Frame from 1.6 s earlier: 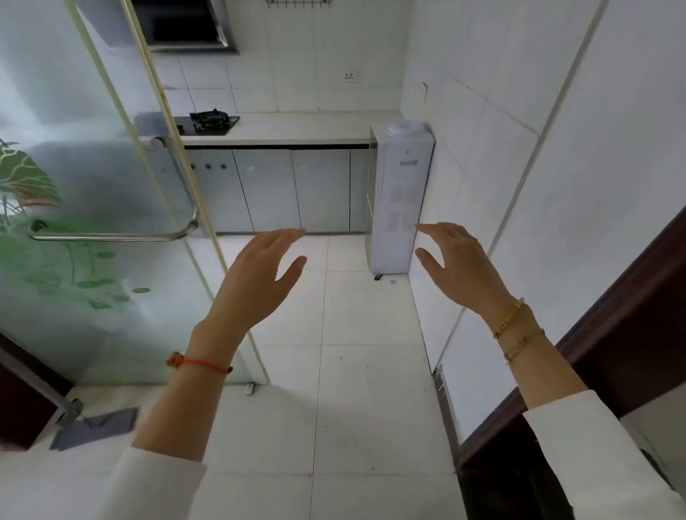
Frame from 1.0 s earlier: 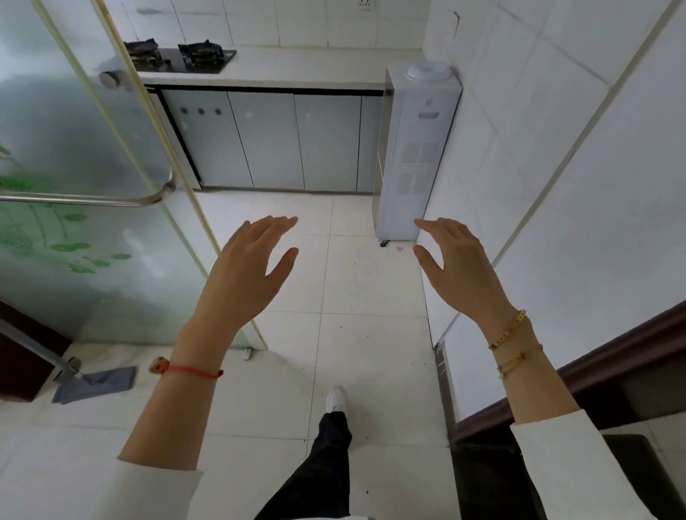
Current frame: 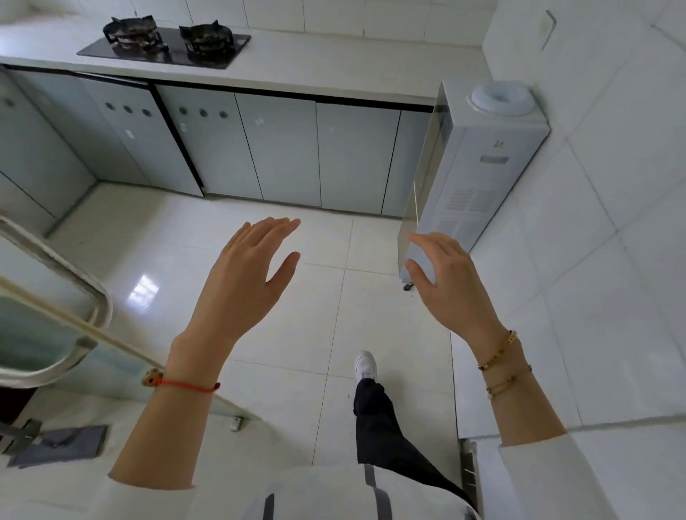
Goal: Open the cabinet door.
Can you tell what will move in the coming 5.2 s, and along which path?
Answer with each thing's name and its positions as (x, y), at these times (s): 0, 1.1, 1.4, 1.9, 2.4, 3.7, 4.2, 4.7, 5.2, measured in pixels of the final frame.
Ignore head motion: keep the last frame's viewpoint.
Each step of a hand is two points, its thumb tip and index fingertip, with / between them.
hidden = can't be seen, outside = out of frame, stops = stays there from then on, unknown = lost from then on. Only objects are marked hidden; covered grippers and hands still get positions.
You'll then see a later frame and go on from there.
left hand: (291, 255)/(291, 224) (266, 73)/(262, 60) (245, 35)/(241, 24) (255, 25)/(253, 17) (276, 65)/(276, 59) (302, 106)/(303, 99) (307, 101)/(306, 94) (305, 105)/(305, 99) (303, 119)/(296, 110)
right hand: (411, 262)/(412, 237) (333, 79)/(330, 70) (304, 42)/(303, 35) (303, 31)/(303, 25) (311, 61)/(312, 55) (316, 104)/(317, 94) (316, 104)/(317, 93) (315, 106)/(315, 95) (309, 110)/(307, 102)

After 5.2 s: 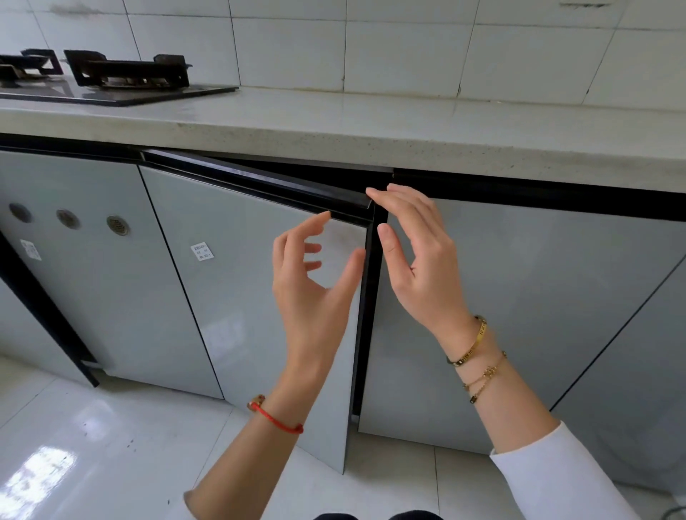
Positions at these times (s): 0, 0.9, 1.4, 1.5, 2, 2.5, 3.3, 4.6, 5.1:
grey cabinet door with black trim, left-hinged: (263, 309) (206, 330) (148, 388) (134, 398) (96, 394) (81, 359) (80, 377) (135, 318) (135, 318)
left hand: (359, 252)/(329, 217) (240, 354)/(188, 316) (27, 421)/outside outside outside outside outside (378, 244)/(362, 197) (397, 242)/(382, 204)
right hand: (387, 221)/(377, 191) (235, 298)/(206, 259) (10, 348)/outside outside outside outside outside (391, 215)/(412, 164) (397, 217)/(410, 168)

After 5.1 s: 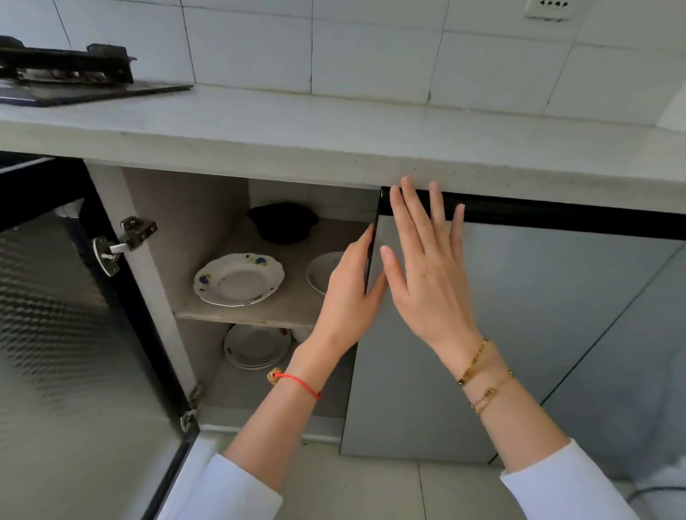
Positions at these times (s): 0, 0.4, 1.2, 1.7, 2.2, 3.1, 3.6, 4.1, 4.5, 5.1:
grey cabinet door with black trim, right-hinged: (493, 327) (492, 384) outside (657, 519) (665, 503) (656, 464) (642, 457) (636, 458) (574, 429) (574, 429)
left hand: (386, 265)/(368, 223) (388, 294)/(384, 260) outside outside outside outside outside outside outside/(666, 369) (291, 376)/(264, 306)
right hand: (389, 241)/(403, 188) (404, 275)/(421, 216) outside outside unknown

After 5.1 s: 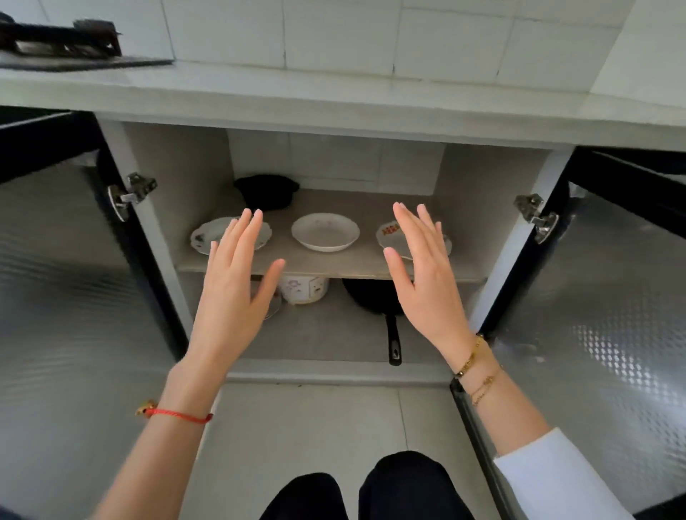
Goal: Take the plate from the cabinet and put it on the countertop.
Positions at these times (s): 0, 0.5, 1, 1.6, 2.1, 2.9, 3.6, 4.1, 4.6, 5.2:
white scalloped plate with blue flowers: (220, 235) (220, 235) (220, 235) (220, 235) (227, 234) (228, 240) (244, 314) (253, 352) (241, 311) (173, 60)
left hand: (278, 261)/(255, 212) (197, 271)/(171, 231) (171, 272)/(150, 243) (196, 241)/(191, 239) (199, 247)/(192, 243) (199, 262)/(194, 248) (201, 350)/(186, 319) (202, 391)/(186, 358) (191, 351)/(173, 319) (33, 77)/(12, 31)
right hand: (391, 245)/(400, 206) (312, 254)/(316, 218) (276, 244)/(279, 220) (259, 230)/(268, 220) (261, 237)/(267, 238) (266, 243)/(261, 239) (296, 327)/(292, 317) (312, 361)/(305, 355) (298, 322)/(293, 314) (296, 102)/(287, 96)

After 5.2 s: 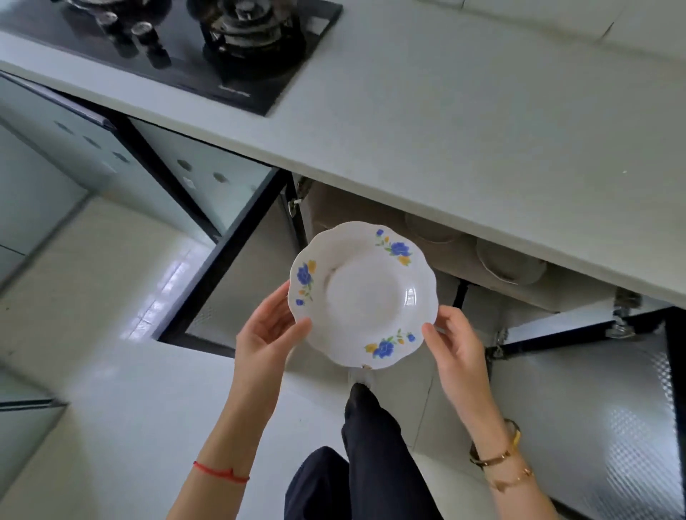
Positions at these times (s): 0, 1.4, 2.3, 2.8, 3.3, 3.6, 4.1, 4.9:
white scalloped plate with blue flowers: (363, 295) (419, 68) (368, 90) stops
left hand: (311, 325)/(299, 283) (362, 82)/(355, 43) (326, 94)/(327, 71) (326, 95)/(317, 75) (333, 52)/(329, 19) (351, 29)/outside (411, 78)/(414, 29) (407, 238)/(408, 199)
right hand: (421, 325)/(418, 314) (475, 99)/(477, 97) (405, 114)/(413, 119) (403, 112)/(412, 116) (420, 69)/(450, 55) (456, 48)/(489, 25) (569, 121)/(610, 85) (587, 291)/(609, 259)

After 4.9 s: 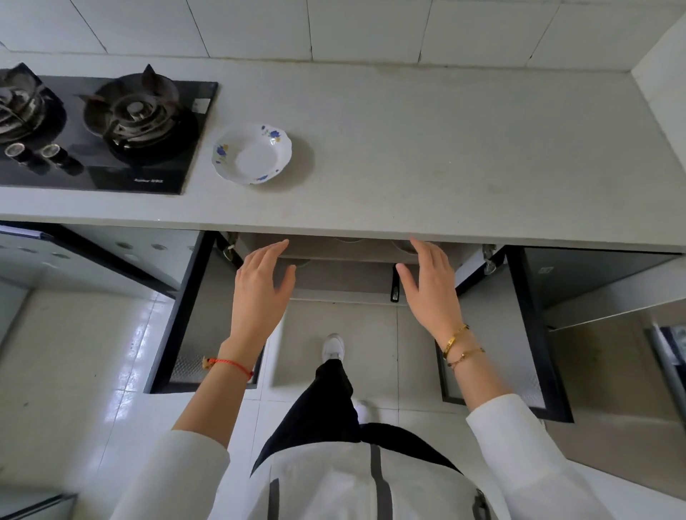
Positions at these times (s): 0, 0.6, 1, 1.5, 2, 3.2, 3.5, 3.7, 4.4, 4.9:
round white plate with pink flowers: (348, 239) (348, 239) (348, 239) (348, 239) (348, 239) (344, 252) (341, 273) (339, 280) (338, 278) (340, 292)
left hand: (290, 268)/(285, 243) (309, 267)/(305, 252) (314, 262)/(311, 250) (318, 253)/(314, 241) (326, 225)/(319, 216) (323, 250)/(322, 244) (318, 270)/(319, 263) (317, 278)/(318, 270) (318, 282)/(316, 272) (314, 304)/(315, 293)
right hand: (401, 265)/(413, 241) (377, 266)/(385, 253) (373, 266)/(380, 254) (372, 254)/(379, 242) (368, 228)/(376, 220) (370, 251)/(369, 247) (365, 271)/(365, 264) (364, 279)/(363, 272) (366, 284)/(366, 274) (374, 305)/(373, 296)

